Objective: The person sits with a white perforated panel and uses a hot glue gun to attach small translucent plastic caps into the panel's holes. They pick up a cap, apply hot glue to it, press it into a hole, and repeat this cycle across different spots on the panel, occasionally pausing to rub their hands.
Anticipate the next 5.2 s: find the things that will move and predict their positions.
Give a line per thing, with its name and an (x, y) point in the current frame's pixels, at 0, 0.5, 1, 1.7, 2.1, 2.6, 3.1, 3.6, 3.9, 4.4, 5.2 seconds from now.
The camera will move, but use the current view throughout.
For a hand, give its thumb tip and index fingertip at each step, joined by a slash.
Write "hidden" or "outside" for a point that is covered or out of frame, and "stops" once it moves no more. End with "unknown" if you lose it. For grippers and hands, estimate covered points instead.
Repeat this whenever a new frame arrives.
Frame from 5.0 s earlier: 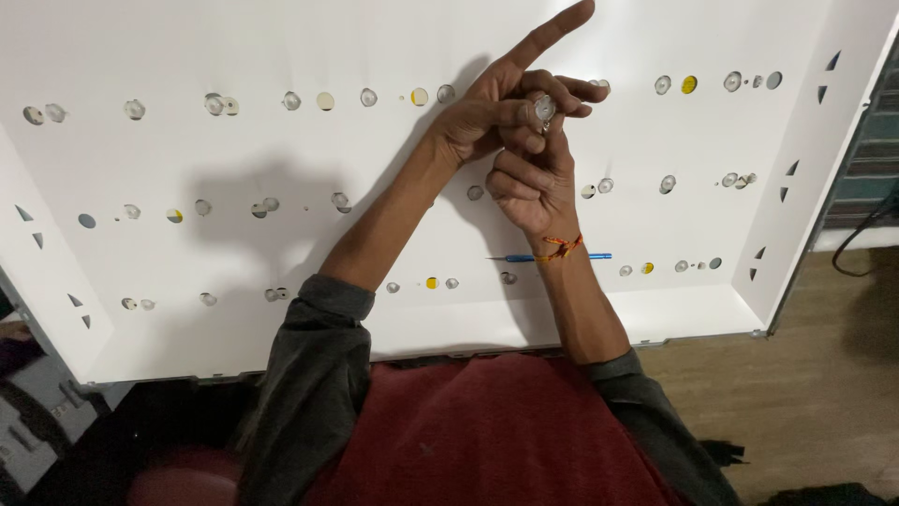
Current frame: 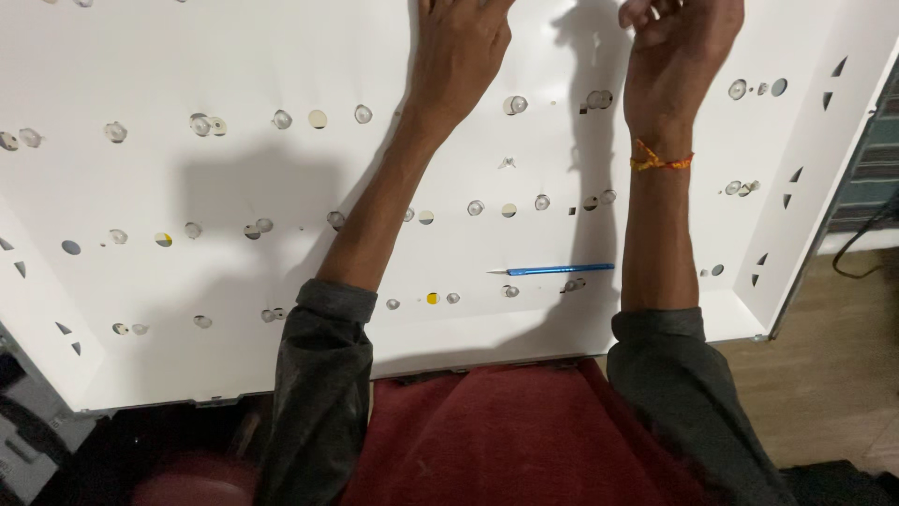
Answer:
right hand: outside/(684, 10) (638, 78)/(603, 80) (642, 126)/(612, 127) (665, 176)/(635, 173) (642, 209)/(614, 201) (728, 263)/(684, 252) (595, 36)/(616, 19) (607, 163)/(605, 164) (648, 36)/(643, 39) (600, 14)/(607, 15) (841, 319)/(804, 319)

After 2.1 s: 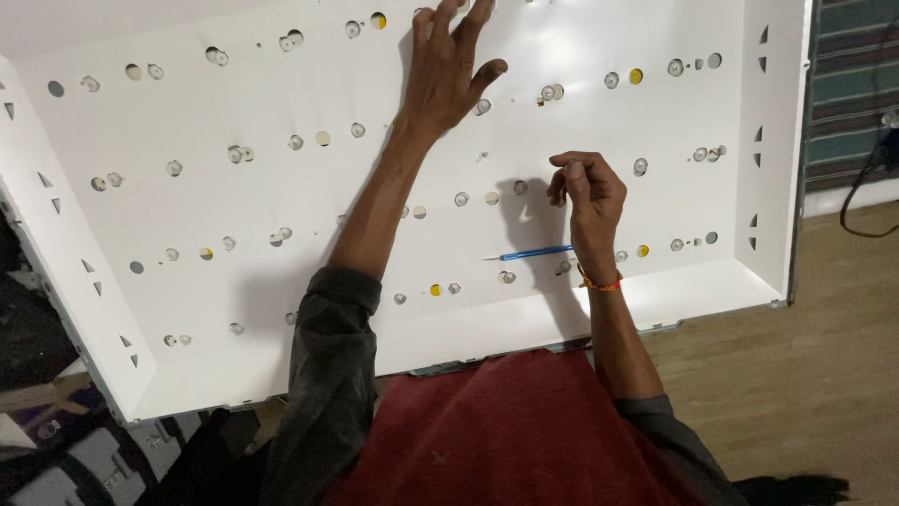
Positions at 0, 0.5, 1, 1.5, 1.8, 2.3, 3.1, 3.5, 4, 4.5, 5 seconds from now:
left hand: (513, 68)/outside outside outside (464, 345)/(438, 349) (493, 252)/(479, 247) (466, 247)/(453, 248) (683, 311)/(660, 307) outside outside outside outside
right hand: (574, 162)/(555, 164) (651, 191)/(617, 193) (516, 43)/(527, 27) (545, 136)/(546, 139) (554, 34)/(553, 38) (525, 31)/(531, 32) (775, 230)/(749, 242) outside outside outside outside

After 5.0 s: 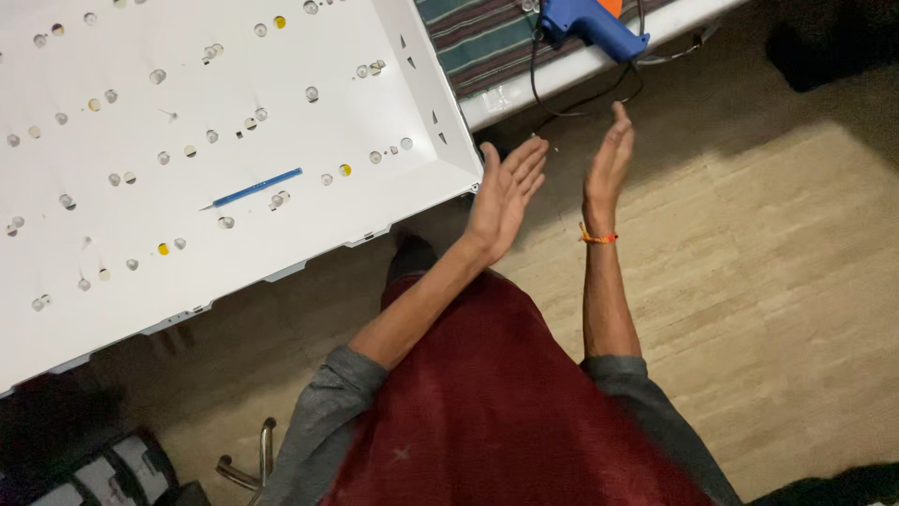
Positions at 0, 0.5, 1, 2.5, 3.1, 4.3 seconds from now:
blue hot glue gun: (576, 14) (576, 14) (576, 14) outside outside (377, 7)
left hand: (483, 144)/(536, 136) (419, 155)/(447, 143) (294, 127)/(337, 158) (566, 78)/(570, 77) (543, 5)/outside (105, 65)/(79, 26)
right hand: (609, 120)/(608, 97) (518, 101)/(518, 78) (334, 173)/(327, 144) (574, 44)/outside (657, 38)/outside (283, 105)/(278, 32)

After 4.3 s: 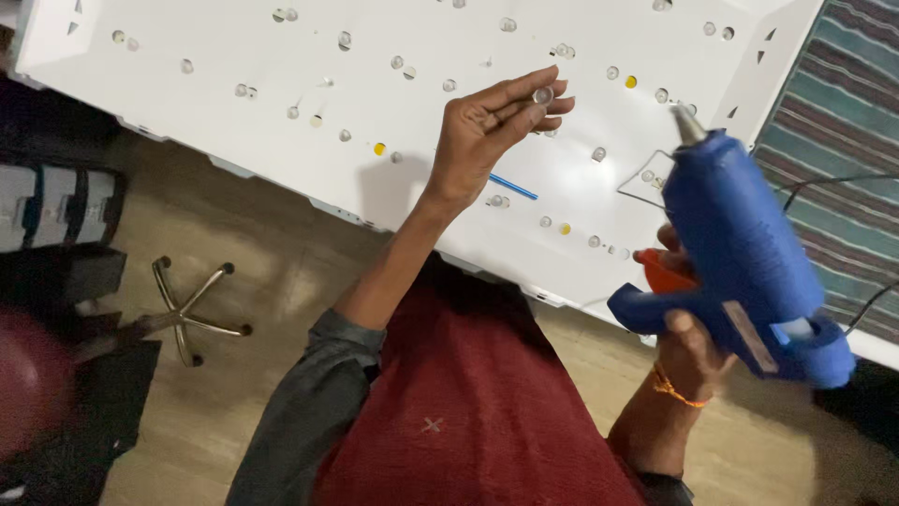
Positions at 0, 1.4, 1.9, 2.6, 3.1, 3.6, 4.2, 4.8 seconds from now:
blue hot glue gun: (739, 250) (602, 282) (612, 290) (599, 288) (595, 289) (590, 291) (612, 296) (606, 303)
small translucent plastic cap: (542, 96) (543, 165) (536, 168) (541, 177) (544, 182) (540, 181) (542, 165) (508, 177)
left hand: (540, 110)/(552, 69) (538, 179)/(550, 153) (534, 183)/(544, 156) (544, 195)/(540, 166) (545, 194)/(542, 170) (536, 183)/(537, 170) (542, 179)/(545, 156) (493, 178)/(511, 166)
right hand: (670, 310)/(697, 241) (566, 306)/(609, 263) (576, 307)/(617, 264) (568, 313)/(615, 268) (565, 315)/(610, 273) (563, 318)/(607, 276) (572, 321)/(606, 296) (564, 328)/(611, 292)

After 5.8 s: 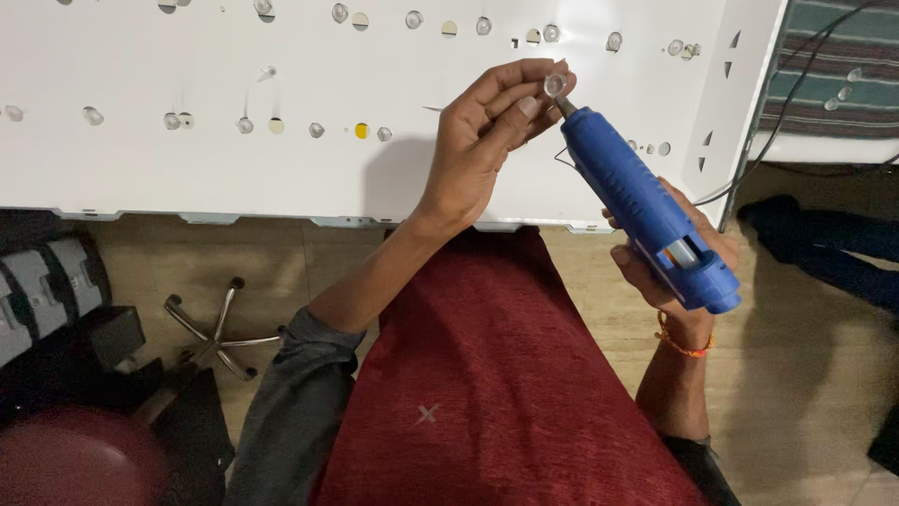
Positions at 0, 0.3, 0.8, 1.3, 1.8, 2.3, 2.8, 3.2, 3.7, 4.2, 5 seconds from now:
blue hot glue gun: (642, 207) (646, 210) (649, 224) (647, 224) (649, 234) outside (898, 11) outside outside hidden hidden
small translucent plastic cap: (555, 84) (555, 90) (551, 99) (548, 97) (556, 96) (602, 69) (687, 62) (675, 33) outside outside outside
left hand: (530, 102)/(552, 68) (532, 102)/(554, 74) (531, 109)/(541, 75) (537, 110)/(537, 62) (547, 109)/(550, 59) (596, 75)/(598, 23) (670, 70)/(678, 36) (616, 13)/outside outside outside outside
right hand: (608, 250)/(656, 183) (614, 251)/(658, 185) (615, 257)/(637, 219) (616, 259)/(656, 196) (626, 271)/(667, 214) outside (845, 77)/outside (725, 45)/outside (463, 2)/outside outside outside

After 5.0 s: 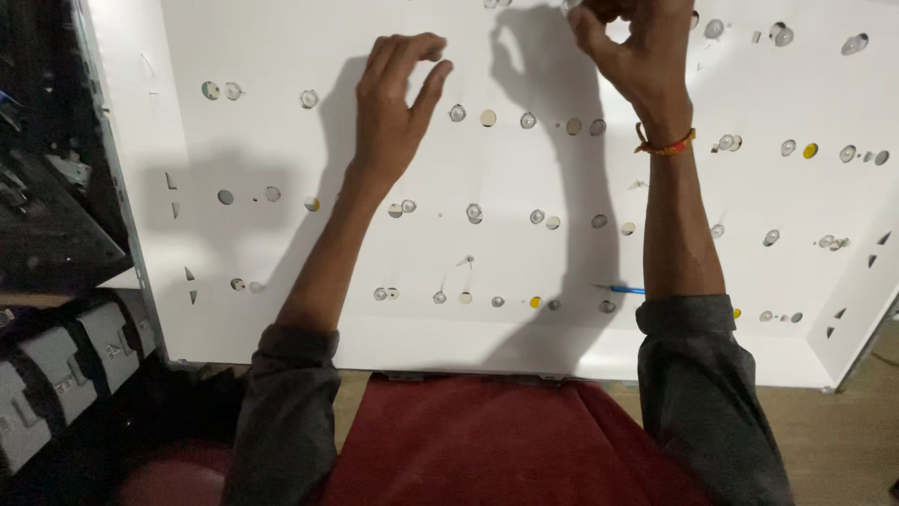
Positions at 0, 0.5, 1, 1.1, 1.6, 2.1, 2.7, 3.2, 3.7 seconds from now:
small translucent plastic cap: (573, 7) (500, 5) (503, 8) (499, 10) (499, 14) (500, 21) stops
left hand: (445, 68)/(438, 48) (492, 26)/outside (496, 29)/outside (496, 28)/outside (493, 33)/outside (489, 35)/(469, 5) (487, 34)/(468, 0) (483, 32)/outside (483, 34)/(472, 9)
right hand: (581, 14)/(594, 21) (517, 20)/(520, 2) (521, 19)/(526, 6) (524, 22)/(523, 12) (511, 35)/(530, 5) (521, 38)/(536, 24) (517, 31)/(530, 25) (513, 36)/(519, 18) (515, 38)/(523, 25)

